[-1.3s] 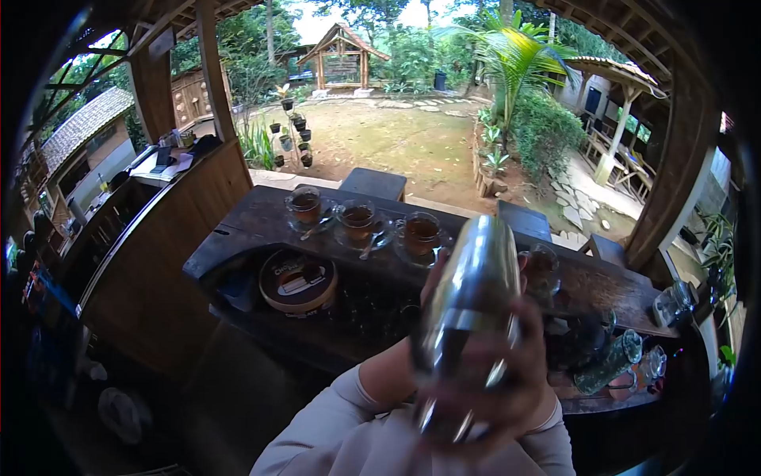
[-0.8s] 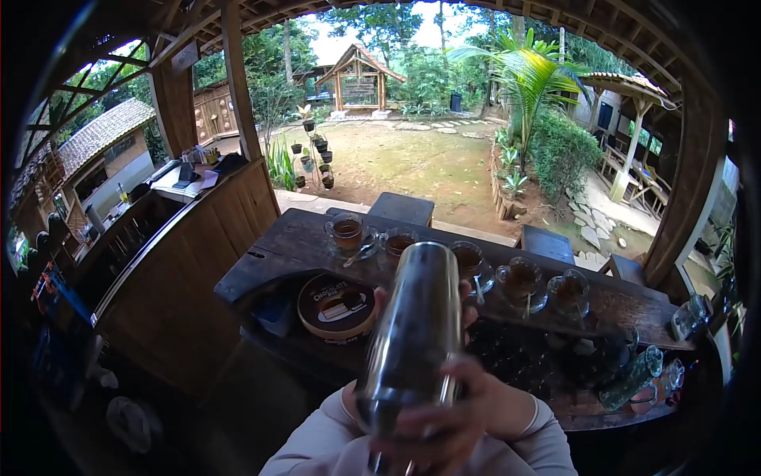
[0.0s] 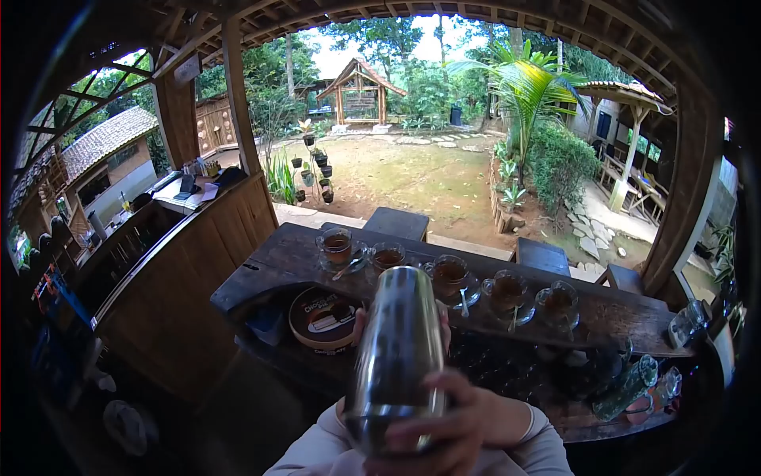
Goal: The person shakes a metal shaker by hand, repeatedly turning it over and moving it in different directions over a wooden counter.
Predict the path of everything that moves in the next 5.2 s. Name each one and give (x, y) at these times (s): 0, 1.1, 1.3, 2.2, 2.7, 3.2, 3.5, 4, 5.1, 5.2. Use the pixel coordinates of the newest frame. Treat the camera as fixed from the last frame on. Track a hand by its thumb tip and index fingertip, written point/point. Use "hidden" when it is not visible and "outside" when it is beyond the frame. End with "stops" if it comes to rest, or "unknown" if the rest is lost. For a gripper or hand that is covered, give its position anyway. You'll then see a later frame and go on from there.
stainless steel cocktail shaker: (398, 357) (490, 373) (478, 333) (482, 346) (373, 386) (357, 397) (389, 391) (464, 365) (518, 387) (517, 391)
left hand: (353, 335)/(395, 323) (446, 325)/(491, 320) (433, 336)/(491, 331) (434, 317)/(519, 325) (331, 339)/(375, 366) (330, 328)/(409, 344) (362, 342)/(421, 356) (433, 328)/(475, 336) (480, 322)/(523, 317) (476, 320)/(535, 311)
right hand: (396, 429)/(383, 442) (527, 449)/(524, 458) (488, 380)/(493, 364) (464, 395)/(475, 381) (360, 470)/(344, 466) (346, 469)/(328, 464) (370, 474)/(348, 471) (449, 439)/(435, 438) (529, 456)/(535, 458) (509, 466)/(509, 475)

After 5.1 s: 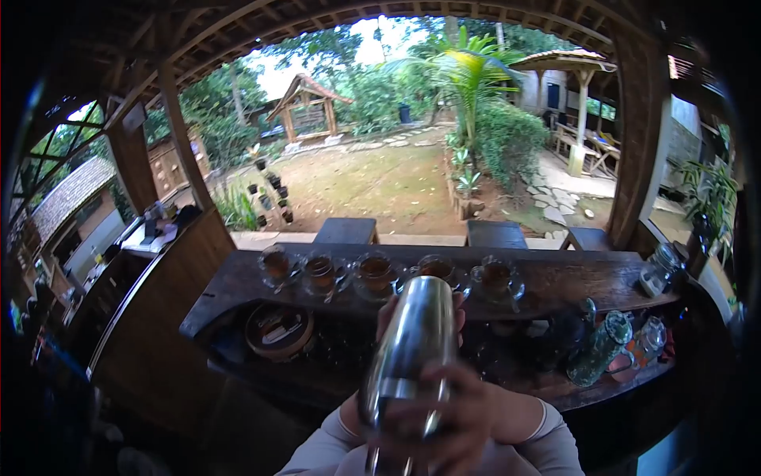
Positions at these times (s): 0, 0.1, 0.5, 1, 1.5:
stainless steel cocktail shaker: (413, 367) (393, 370) (315, 398) (238, 404) (218, 394)
left hand: (386, 308)/(433, 297) (358, 306)/(416, 289) (263, 344)/(326, 308) (225, 359)/(259, 338) (207, 392)/(219, 366)
right hand: (401, 435)/(401, 438) (390, 445)/(382, 454) (351, 472)/(323, 454) (244, 446)/(219, 442) (208, 422)/(197, 400)

